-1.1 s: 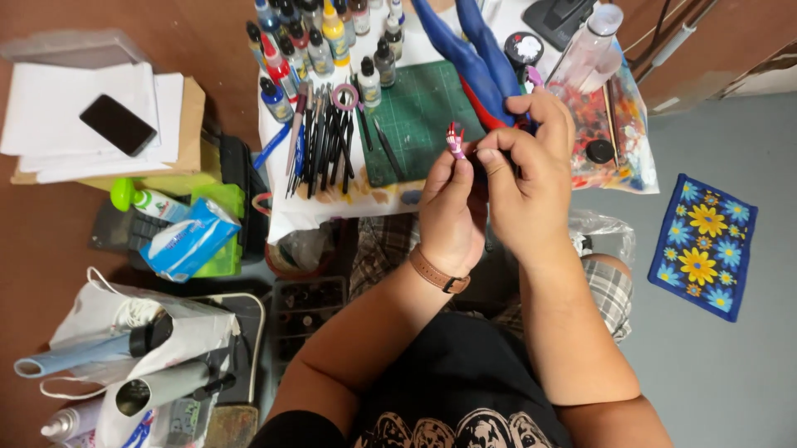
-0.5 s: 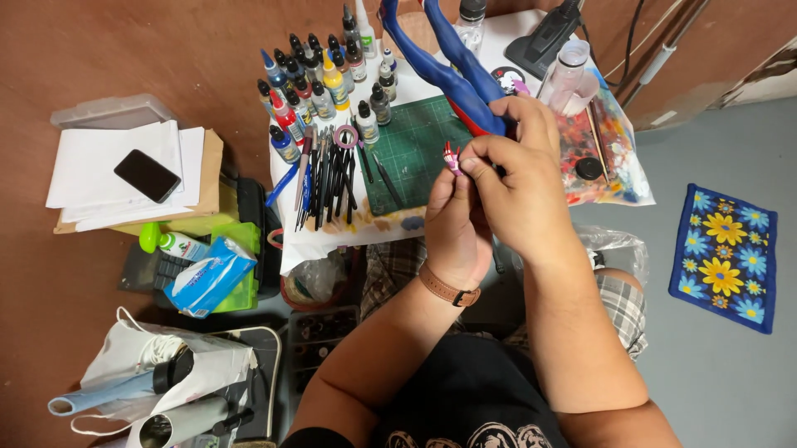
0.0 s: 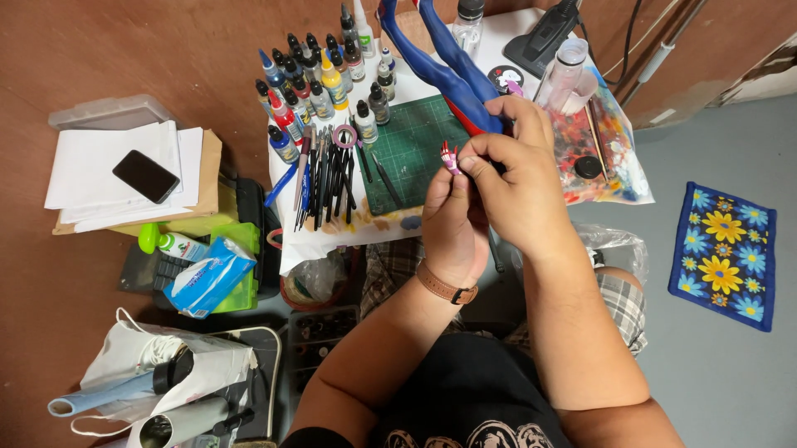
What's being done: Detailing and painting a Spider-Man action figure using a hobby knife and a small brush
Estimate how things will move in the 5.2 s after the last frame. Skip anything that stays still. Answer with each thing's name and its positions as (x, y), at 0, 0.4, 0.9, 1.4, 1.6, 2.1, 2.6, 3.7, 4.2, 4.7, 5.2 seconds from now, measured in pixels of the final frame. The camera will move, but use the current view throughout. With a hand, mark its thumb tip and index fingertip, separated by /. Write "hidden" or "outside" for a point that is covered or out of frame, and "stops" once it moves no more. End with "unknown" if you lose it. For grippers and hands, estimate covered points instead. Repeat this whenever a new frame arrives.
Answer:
Spider-Man action figure: (481, 113) (479, 113) (481, 112) (481, 113) (480, 113) (480, 114) (479, 114) (496, 116) (502, 132) (507, 139) (508, 139)
right hand: (461, 156)/(465, 156) (462, 157)/(464, 157) (461, 157)/(464, 158) (463, 159)/(465, 159) (462, 159)/(464, 159) (462, 159)/(463, 160) (460, 160)/(463, 161) (467, 157)/(483, 156) (510, 195)/(498, 187) (461, 231)/(460, 193) (468, 232)/(466, 196)

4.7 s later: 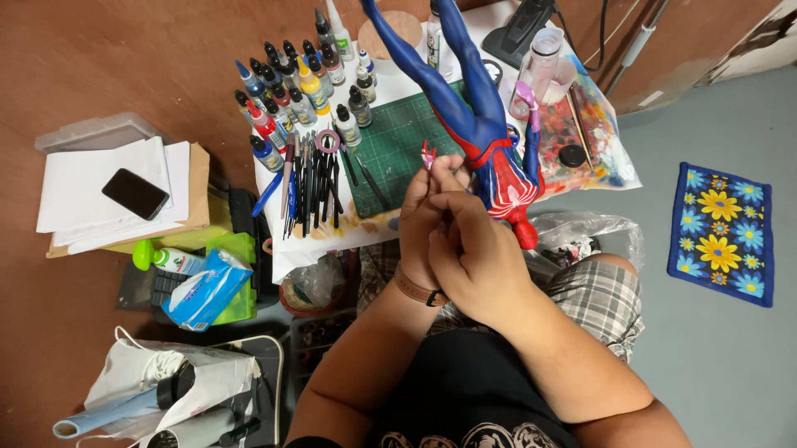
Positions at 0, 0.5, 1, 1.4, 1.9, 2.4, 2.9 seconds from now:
Spider-Man action figure: (484, 134) (483, 136) (477, 133) (477, 135) (480, 135) (474, 128) (467, 140)
left hand: (441, 180)/(445, 162) (437, 174)/(446, 156) (429, 169)/(441, 153) (429, 172)/(439, 155) (440, 179)/(443, 165) (431, 175)/(434, 160) (416, 178)/(427, 161)
right hand: (439, 231)/(436, 194) (447, 231)/(442, 196) (450, 246)/(447, 208) (437, 254)/(433, 220) (447, 188)/(444, 162) (461, 227)/(442, 172) (488, 204)/(538, 153)

